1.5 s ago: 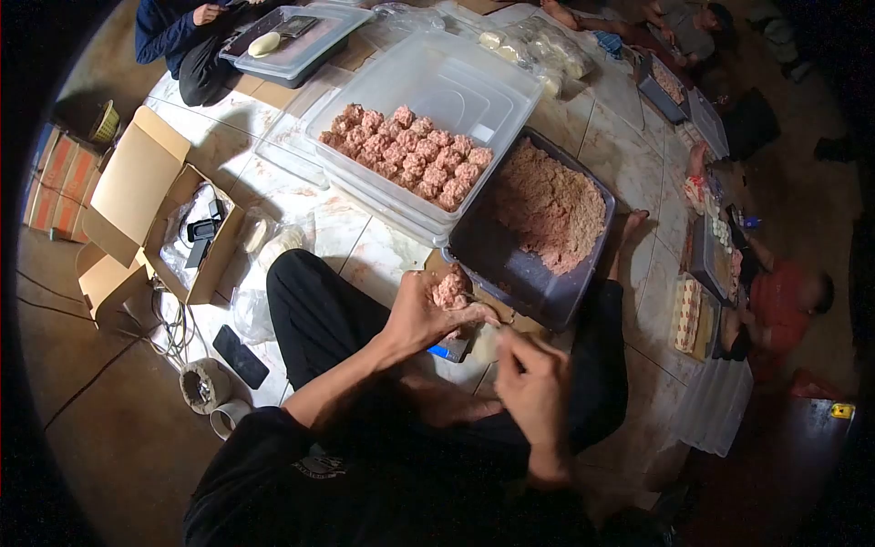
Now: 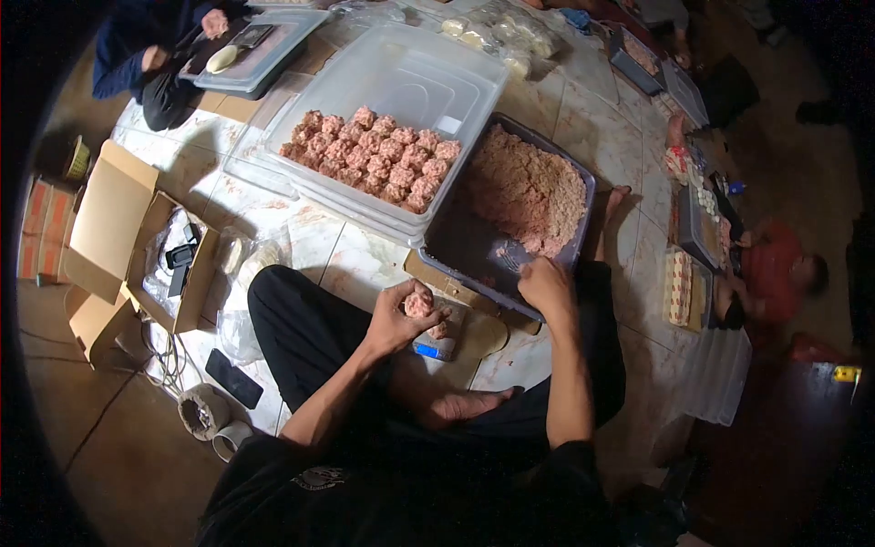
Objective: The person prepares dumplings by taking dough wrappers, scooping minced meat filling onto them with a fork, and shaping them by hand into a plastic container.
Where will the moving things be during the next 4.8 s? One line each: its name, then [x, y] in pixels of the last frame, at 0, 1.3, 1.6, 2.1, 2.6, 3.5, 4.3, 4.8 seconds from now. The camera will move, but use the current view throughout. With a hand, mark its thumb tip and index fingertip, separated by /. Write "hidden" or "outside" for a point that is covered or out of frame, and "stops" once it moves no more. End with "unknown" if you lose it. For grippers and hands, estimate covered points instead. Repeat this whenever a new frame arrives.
blue-handled fork: [520, 271] [461, 330] [511, 268] [500, 269] stops
pink meat dumpling: [439, 330] [439, 330] [439, 330] [436, 324] [383, 111] [348, 110] stops
pink meat dumpling: [418, 302] [444, 298] [368, 269] [362, 308] [433, 319] [442, 331] [345, 109] [327, 105]
left hand: [445, 309]/[429, 306] [464, 310]/[448, 292] [391, 259]/[375, 270] [394, 293]/[376, 315] [442, 344]/[442, 306] [387, 282]/[390, 293] stops
right hand: [522, 272]/[530, 277] [494, 338]/[496, 342] [521, 274]/[523, 277] [418, 342]/[424, 316] [371, 116]/[377, 97] [440, 339]/[437, 311] [318, 77]/[337, 91] [428, 235]/[442, 229]

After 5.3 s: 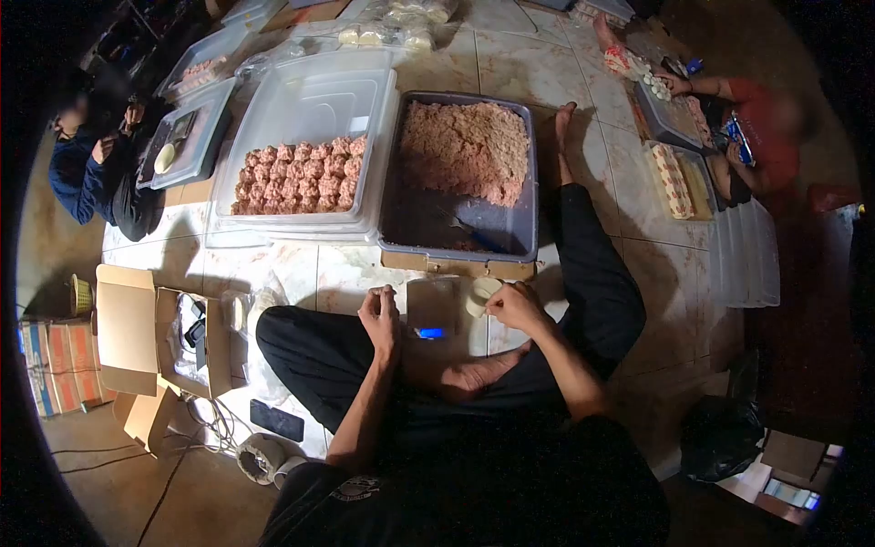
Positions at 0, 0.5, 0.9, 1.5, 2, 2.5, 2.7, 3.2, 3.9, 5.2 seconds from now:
blue-handled fork: [474, 234] [456, 219] [450, 214] [437, 205] [423, 196] [448, 184] [439, 195] [411, 226] [424, 289] [458, 314]
dumpling wrapper with meat filling: [479, 299] [425, 296] [354, 294] [365, 296] [380, 262] [346, 274] [355, 278] [360, 270] [390, 291] [393, 264]
left hand: [389, 288]/[395, 295] [404, 293]/[413, 292] [351, 287]/[355, 278] [344, 292]/[358, 273] [358, 252]/[378, 240] [349, 258]/[357, 255] [320, 271]/[345, 265] [322, 263]/[360, 246] [337, 269]/[397, 268] [436, 277]/[402, 260]
right hand: [488, 309]/[489, 305] [450, 219]/[465, 211] [448, 178]/[450, 180] [423, 145]/[434, 149] [433, 205]/[435, 204] [460, 199]/[463, 198] [422, 178]/[426, 176] [418, 236]/[422, 231] [433, 296]/[436, 288] [445, 296]/[440, 288]

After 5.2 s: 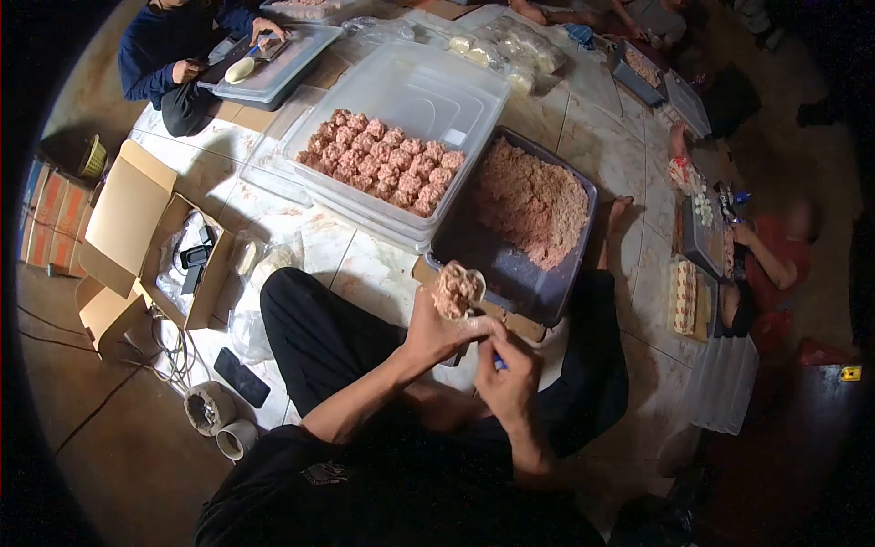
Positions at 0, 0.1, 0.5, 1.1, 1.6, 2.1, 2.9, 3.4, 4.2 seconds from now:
blue-handled fork: [494, 356] [499, 320] [494, 349] [497, 329] [504, 314] [460, 309] [527, 247] [469, 320] [492, 303]
dumpling wrapper with meat filling: [458, 289] [436, 268] [454, 307] [447, 288] [431, 283] [445, 294] [449, 288] [445, 297] [456, 293]
left hand: [494, 317]/[467, 288] [490, 310]/[461, 278] [476, 326]/[469, 283] [480, 327]/[465, 294] [466, 302]/[453, 285] [456, 298]/[449, 276] [478, 302]/[465, 302] [464, 317]/[458, 303] [466, 304]/[454, 286]
right hand: [493, 336]/[492, 327] [495, 339]/[495, 332] [491, 340]/[487, 332] [506, 344]/[507, 344] [507, 334]/[510, 337] [480, 318]/[487, 331] [539, 261]/[542, 261] [497, 316]/[501, 315] [496, 328]/[504, 329]

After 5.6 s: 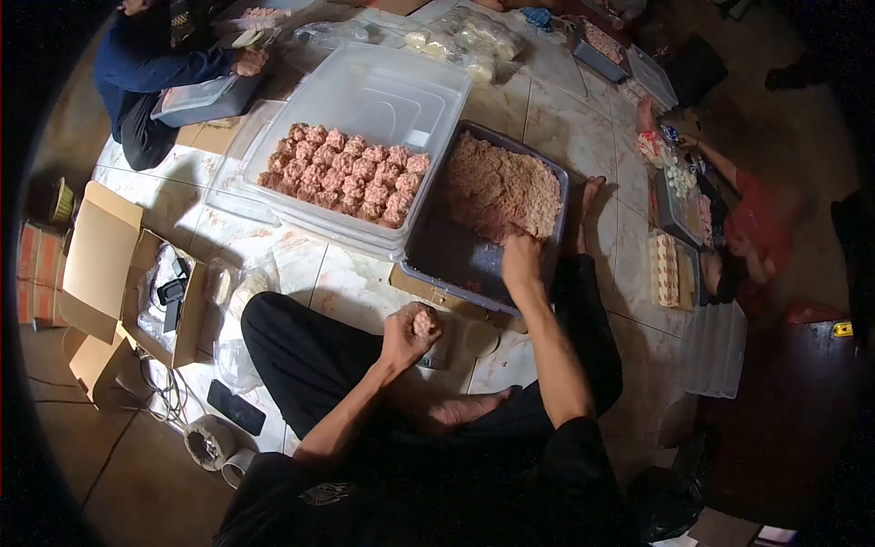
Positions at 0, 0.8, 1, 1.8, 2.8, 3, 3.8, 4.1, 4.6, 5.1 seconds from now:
blue-handled fork: [514, 232] hidden hidden [504, 277] [495, 258] [479, 289] [438, 303] [471, 287] [486, 317] [500, 346]
dumpling wrapper with meat filling: hidden hidden [484, 332] [418, 300] [393, 291] [392, 288] [399, 298] [412, 302] [420, 287] [441, 307]
left hand: [437, 331]/[431, 324] [474, 357]/[475, 349] [481, 353]/[481, 338] [418, 288]/[429, 284] [371, 270]/[406, 265] [358, 265]/[402, 263] [360, 271]/[425, 268] [384, 265]/[436, 268] [447, 299]/[434, 285] [473, 320]/[451, 291]
right hand: [515, 246]/[515, 246] [514, 257]/[512, 261] [519, 259]/[518, 261] [512, 287]/[513, 287] [509, 275]/[506, 270] [492, 302]/[489, 287] [444, 323]/[443, 318] [452, 300]/[459, 294] [504, 293]/[498, 292] [489, 335]/[486, 327]

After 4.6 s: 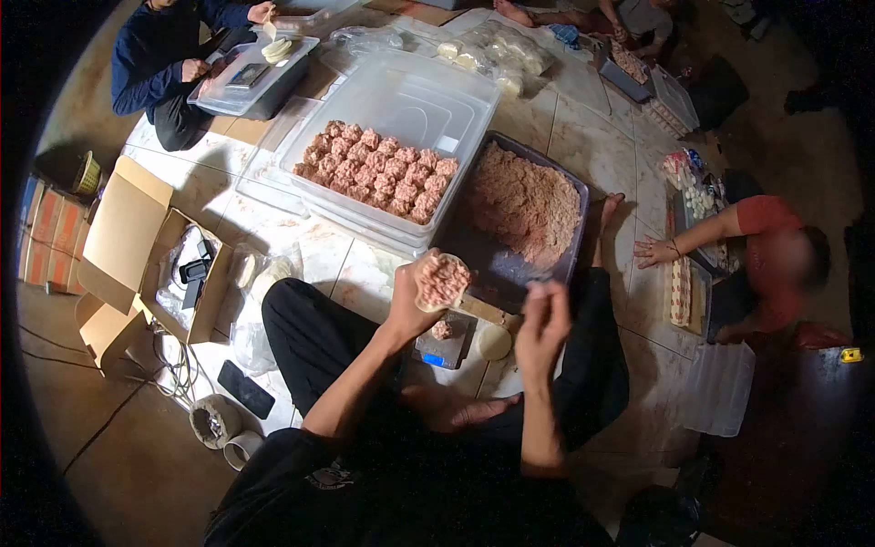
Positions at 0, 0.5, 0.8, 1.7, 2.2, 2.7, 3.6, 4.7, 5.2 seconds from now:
blue-handled fork: [503, 315] [514, 345] [507, 330] [492, 326] [493, 319] [509, 305] [507, 277] stops
dumpling wrapper with meat filling: [442, 330] hidden hidden hidden hidden hidden [438, 331] [453, 154] [453, 154]
dumpling wrapper with meat filling: [442, 280] [461, 300] [458, 295] [457, 296] [461, 303] [452, 294] [359, 299] [411, 315] [440, 334]
left hand: [466, 294]/[455, 280] [489, 315]/[471, 285] [493, 319]/[470, 267] [489, 316]/[465, 294] [467, 318]/[462, 303] [474, 316]/[461, 301] [402, 290]/[385, 309] [427, 325]/[414, 299] [388, 277]/[389, 285]
right hand: [521, 292]/[515, 292] [504, 331]/[501, 323] [509, 329]/[509, 323] [496, 339]/[495, 335] [509, 328]/[511, 327] [523, 318]/[526, 320] [435, 340]/[431, 321] [440, 187]/[433, 168] [435, 354]/[430, 333]

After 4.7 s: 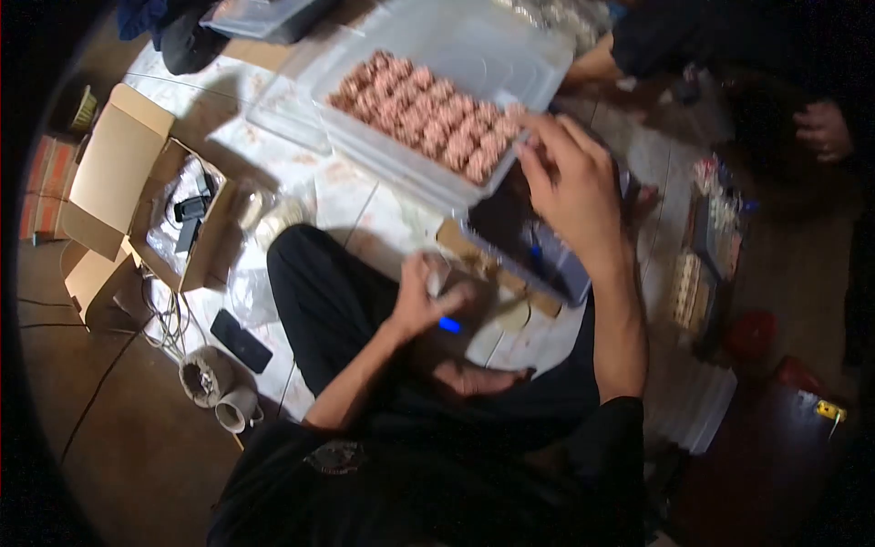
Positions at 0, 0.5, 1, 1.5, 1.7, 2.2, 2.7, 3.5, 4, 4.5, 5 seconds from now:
blue-handled fork: [535, 246] [535, 246] [535, 246] [535, 246] [535, 246] [535, 246] [535, 246] [535, 246] [535, 246] [543, 239] [552, 232]
dumpling wrapper with meat filling: [436, 278] [463, 300] [521, 85] [526, 100] stops
round dough wrapper: hidden hidden hidden hidden hidden hidden hidden [510, 313] [496, 326] [436, 289] [434, 293]
left hand: [456, 293]/[444, 262] [417, 234]/[416, 242] [412, 231]/[413, 241] [413, 234]/[414, 241] [416, 235]/[416, 242] [415, 237]/[415, 245] [406, 235]/[408, 240] [446, 265]/[451, 271] [508, 311]/[509, 321] [448, 292]/[455, 288] [440, 297]/[449, 285]
right hand: [523, 156]/[518, 133] [457, 323]/[455, 300] [484, 62]/[518, 82] [565, 271]/[560, 225] [590, 413]/[609, 384] [546, 412]/[555, 383] [514, 396]/[517, 365] [520, 323]/[516, 321] [542, 307]/[547, 311] [572, 226]/[570, 225] [561, 234]/[559, 233]

